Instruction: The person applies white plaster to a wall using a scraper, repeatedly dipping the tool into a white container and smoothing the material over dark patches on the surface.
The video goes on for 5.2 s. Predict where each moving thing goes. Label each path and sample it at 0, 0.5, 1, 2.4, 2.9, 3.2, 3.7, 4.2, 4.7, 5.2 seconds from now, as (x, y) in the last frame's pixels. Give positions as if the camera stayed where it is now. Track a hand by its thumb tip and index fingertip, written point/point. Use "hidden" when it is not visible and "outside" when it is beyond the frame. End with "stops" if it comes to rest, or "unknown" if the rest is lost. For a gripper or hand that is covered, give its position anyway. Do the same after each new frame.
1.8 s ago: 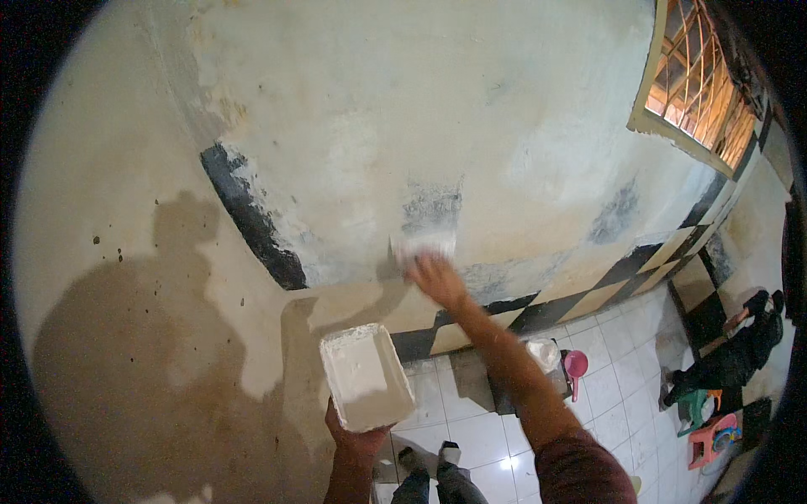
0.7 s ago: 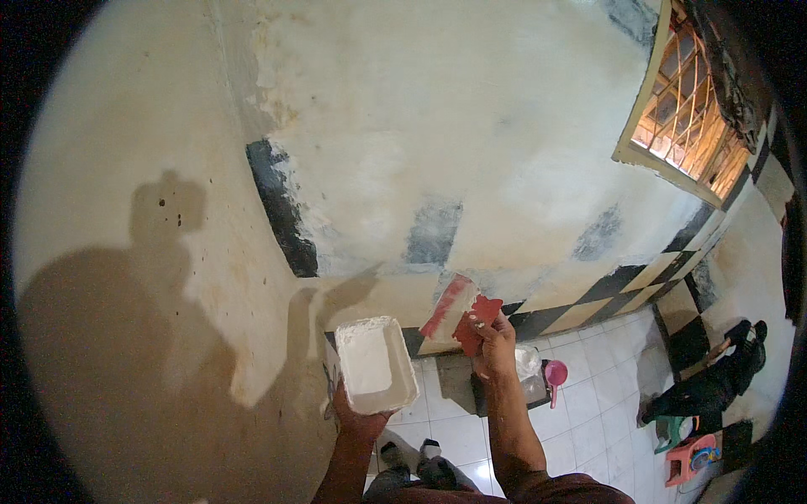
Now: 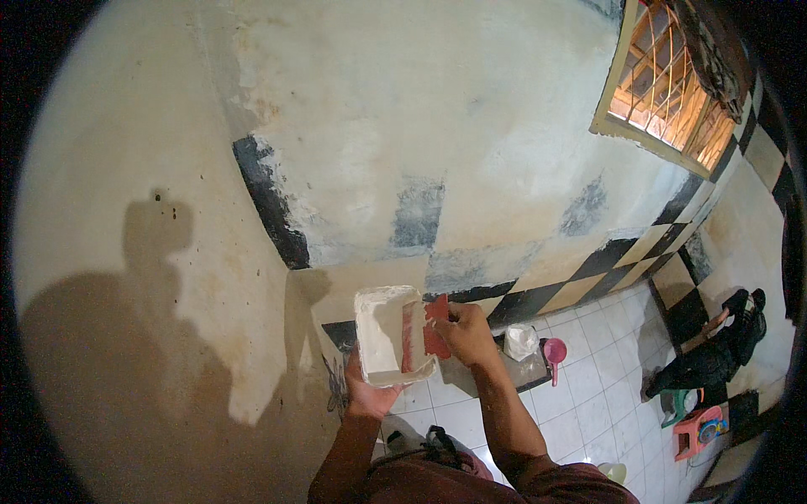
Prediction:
white rectangular plaster container: (392, 335) (393, 334) (398, 333) (389, 329) (391, 325) (390, 326) (371, 324) (338, 348) (331, 355) (340, 358)
red plastic scraper: (422, 331) (411, 333) (399, 335) (420, 307) (425, 309) (424, 309) (429, 277) (424, 260) (426, 220) (442, 242)
left hand: (360, 345)/(384, 331) (359, 339)/(388, 324) (361, 337)/(387, 321) (351, 333)/(385, 319) (356, 329)/(391, 316) (356, 330)/(391, 319) (341, 334)/(369, 317) (309, 359)/(331, 335) (308, 371)/(324, 350) (309, 371)/(332, 349)

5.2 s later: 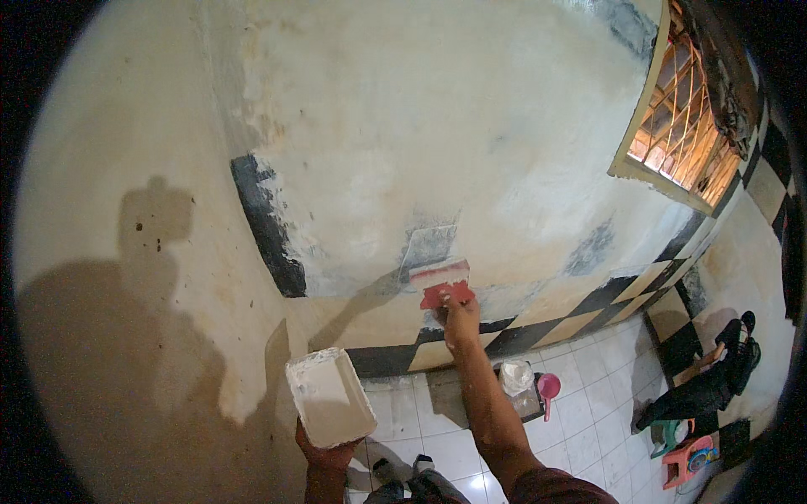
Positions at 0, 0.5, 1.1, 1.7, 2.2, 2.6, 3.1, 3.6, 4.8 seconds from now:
red plastic scraper: (443, 282) (431, 286) (415, 280) (416, 295) (352, 267) (426, 266) (455, 281) (460, 282) (419, 261)
left hand: (298, 410)/(322, 388) (294, 414)/(315, 392) (308, 409)/(334, 388) (302, 411)/(321, 390) (302, 415)/(319, 396) (308, 418)/(326, 399) (310, 419)/(328, 401) (310, 418)/(328, 399) (307, 427)/(324, 407)
right hand: (444, 293)/(444, 289) (419, 283)/(428, 280) (394, 297)/(400, 293) (405, 302)/(412, 307) (337, 293)/(338, 288) (407, 278)/(410, 277) (439, 288)/(441, 290) (455, 287)/(455, 296) (409, 292)/(409, 288)

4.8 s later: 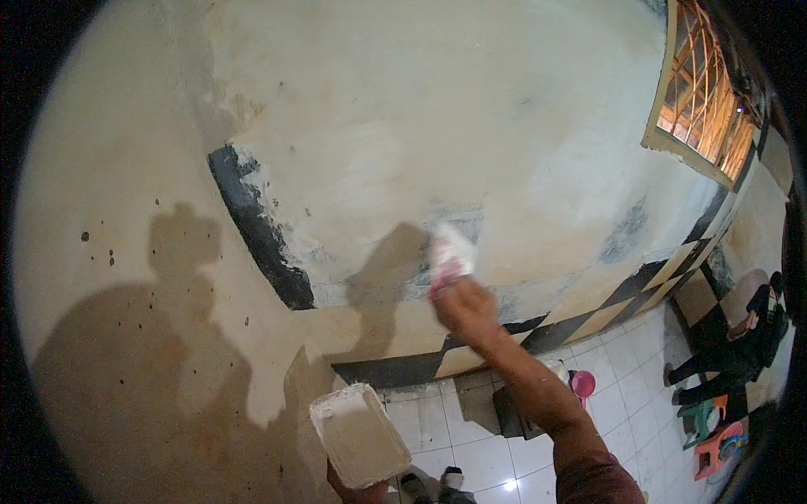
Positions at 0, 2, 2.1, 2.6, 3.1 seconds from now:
red plastic scraper: (449, 258) (338, 300) (399, 289) (344, 289) (523, 271)
right hand: (439, 296)/(439, 291) (370, 335)/(352, 328) (422, 310)/(394, 306) (370, 327)/(344, 318) (527, 299)/(510, 287)

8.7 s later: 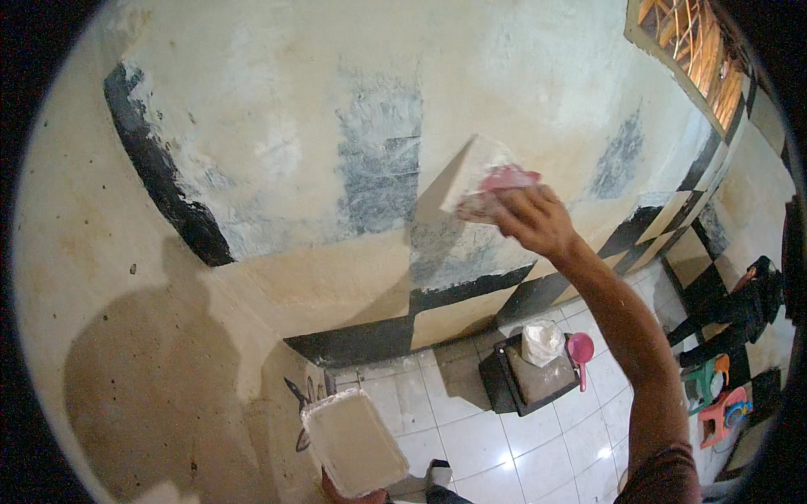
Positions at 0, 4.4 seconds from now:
red plastic scraper: (488, 184) (338, 206)
right hand: (492, 226)/(475, 212) (320, 233)/(324, 223)

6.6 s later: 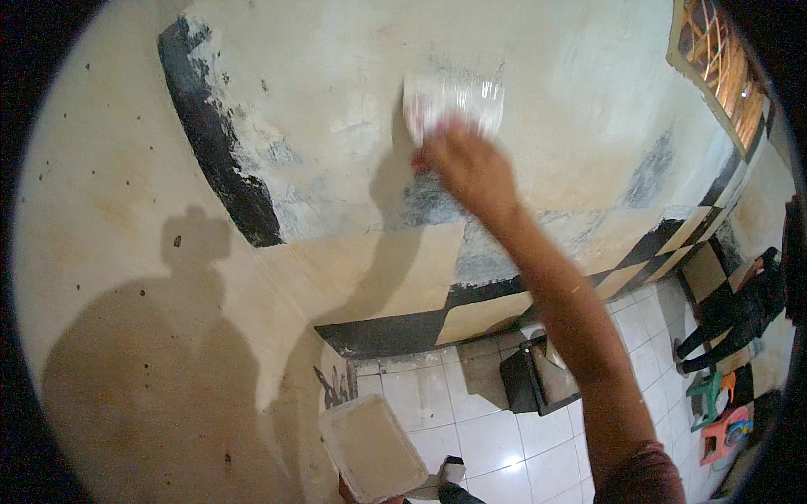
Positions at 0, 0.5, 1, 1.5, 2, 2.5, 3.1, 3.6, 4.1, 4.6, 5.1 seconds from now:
white rectangular plaster container: (372, 450) (370, 454) (361, 452) (351, 449) (339, 445) (313, 457) (316, 454) (322, 464) (299, 451) (308, 450) (303, 454)
red plastic scraper: (451, 113) (334, 251) (541, 191) (262, 191) (486, 169) (323, 118) (567, 222) (487, 205) (305, 26) (428, 14) (478, 19)
right hand: (434, 173)/(429, 158) (361, 290)/(344, 280) (532, 217)/(509, 207) (290, 232)/(278, 211) (520, 226)/(504, 205) (374, 151)/(336, 134) (591, 266)/(586, 237) (499, 242)/(495, 204) (318, 62)/(295, 19) (462, 59)/outside (488, 52)/(476, 33)

